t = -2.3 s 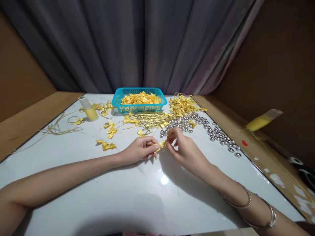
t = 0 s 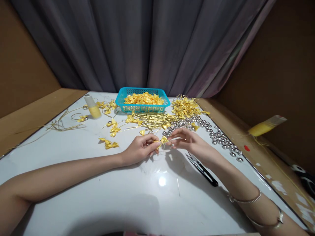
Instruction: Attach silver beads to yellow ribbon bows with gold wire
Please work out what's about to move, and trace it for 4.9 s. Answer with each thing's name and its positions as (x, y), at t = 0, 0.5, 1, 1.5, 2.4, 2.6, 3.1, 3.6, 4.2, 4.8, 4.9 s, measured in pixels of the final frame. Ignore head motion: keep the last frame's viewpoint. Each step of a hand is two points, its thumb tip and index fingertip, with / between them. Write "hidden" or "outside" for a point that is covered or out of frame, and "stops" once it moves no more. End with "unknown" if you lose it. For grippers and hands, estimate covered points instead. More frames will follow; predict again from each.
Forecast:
yellow ribbon bow with silver bead: (162, 142) (164, 147) (165, 153) (165, 153) (163, 148) (163, 145) (163, 144) (164, 147) (165, 152) (164, 149) (164, 149)
thin gold wire: (168, 142) (169, 149) (172, 149) (171, 152) (171, 154) (171, 153) (169, 158) (166, 157) (174, 149) stops
left hand: (162, 143)/(159, 147) (164, 148)/(160, 151) (163, 154)/(161, 158) (162, 156)/(162, 159) (161, 152)/(161, 154) (161, 148)/(160, 151) (159, 147)/(159, 150) (160, 151)/(161, 153) (161, 155)/(161, 159) (160, 152)/(160, 156) (160, 152)/(160, 156)
right hand: (171, 143)/(173, 136) (169, 151)/(171, 157) (172, 145)/(175, 152) (173, 147)/(170, 153) (166, 169)/(176, 185) (175, 144)/(176, 151) (165, 153)/(161, 156) (166, 150)/(168, 152) (186, 126)/(184, 124) (191, 120)/(188, 117) (192, 119)/(190, 117)

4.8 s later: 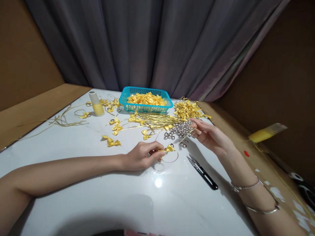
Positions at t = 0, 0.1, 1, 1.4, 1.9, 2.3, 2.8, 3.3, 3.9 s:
thin gold wire: (177, 153) (177, 153) (177, 152) (174, 157) (174, 166) (172, 152) (173, 153) stops
right hand: (195, 123)/(192, 120) (195, 122)/(193, 119) (193, 127)/(190, 123) (175, 158)/(176, 162) (165, 172)/(174, 176) (171, 150)/(169, 158) (176, 144)/(175, 149) (175, 149)/(171, 154) (175, 142)/(174, 144)

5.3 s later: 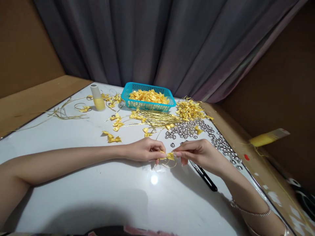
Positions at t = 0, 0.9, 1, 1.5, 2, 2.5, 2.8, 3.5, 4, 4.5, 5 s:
yellow ribbon bow with silver bead: (169, 156) (168, 146) (168, 146) (167, 147) (168, 142) (169, 140) (169, 139) (169, 141) (167, 132) (165, 126) (164, 127)
thin gold wire: (173, 165) (168, 151) (168, 151) (168, 153) (175, 151) (172, 150) (172, 149) (175, 151) (168, 151) (170, 148) (172, 156)
left hand: (166, 157)/(164, 159) (166, 149)/(165, 152) (166, 149)/(165, 152) (167, 148)/(165, 151) (167, 142)/(164, 146) (168, 139)/(165, 144) (168, 138)/(165, 143) (167, 143)/(166, 146) (166, 132)/(164, 138) (165, 126)/(163, 130) (166, 127)/(161, 132)
right hand: (173, 154)/(172, 157) (169, 151)/(167, 155) (169, 152)/(165, 156) (168, 155)/(165, 159) (189, 151)/(181, 144) (184, 151)/(179, 145) (179, 147)/(178, 147) (176, 148)/(176, 153) (174, 153)/(175, 155) (170, 161)/(177, 160) (176, 167)/(180, 165)

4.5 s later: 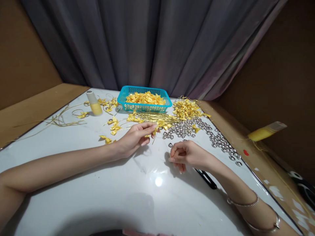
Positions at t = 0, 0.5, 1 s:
thin gold wire: (165, 149) (167, 157) (173, 158)
right hand: (166, 161)/(174, 160) (171, 166)/(176, 164) (178, 168)/(181, 166)

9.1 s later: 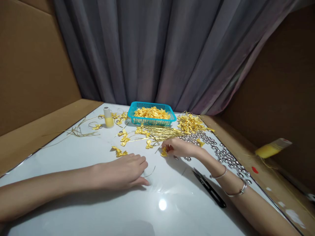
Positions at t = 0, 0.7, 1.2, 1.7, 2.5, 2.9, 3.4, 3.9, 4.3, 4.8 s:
yellow ribbon bow with silver bead: (164, 152) (158, 156) stops
thin gold wire: (152, 172) (155, 148) (151, 130) (150, 135) (152, 141) (170, 133) (167, 160) (167, 169) (168, 169) (166, 164)
left hand: (147, 182)/(140, 177) (152, 139)/(149, 144) (154, 116)/(148, 119) (156, 121)/(149, 124) (158, 129)/(154, 129) (163, 133)/(165, 132) (163, 149)/(163, 145) (165, 170)/(167, 170) (164, 169)/(163, 176) (165, 165)/(162, 173)
right hand: (169, 153)/(164, 153) (166, 162)/(171, 170) (151, 142)/(144, 139) (154, 144)/(154, 134) (154, 151)/(151, 152) (180, 135)/(178, 138) (173, 156)/(168, 158) (173, 172)/(168, 156) (174, 170)/(170, 155) (165, 172)/(165, 170)

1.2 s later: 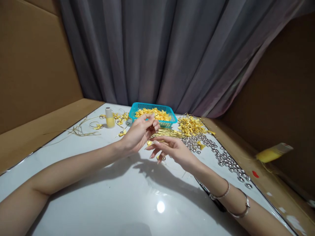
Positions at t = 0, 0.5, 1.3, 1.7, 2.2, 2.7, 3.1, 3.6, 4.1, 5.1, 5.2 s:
thin gold wire: (155, 131) (153, 136) (155, 143) (174, 134) (170, 161) (170, 171) (172, 170) (169, 165) (167, 165) (169, 171) (168, 170)
left hand: (157, 117)/(152, 120) (159, 123)/(152, 125) (160, 131)/(157, 130) (167, 135)/(169, 134) (167, 150)/(166, 147) (168, 171)/(170, 171) (167, 170)/(166, 177) (168, 166)/(165, 174) (165, 169)/(167, 173) (164, 169)/(165, 179) (164, 167)/(165, 176)
right hand: (154, 144)/(146, 140) (157, 145)/(157, 136) (157, 152)/(154, 153) (184, 137)/(182, 140) (177, 157)/(172, 160) (176, 173)/(171, 157) (178, 172)/(173, 156) (168, 173)/(168, 171) (170, 168)/(170, 175) (172, 175)/(165, 179) (172, 172)/(167, 178)

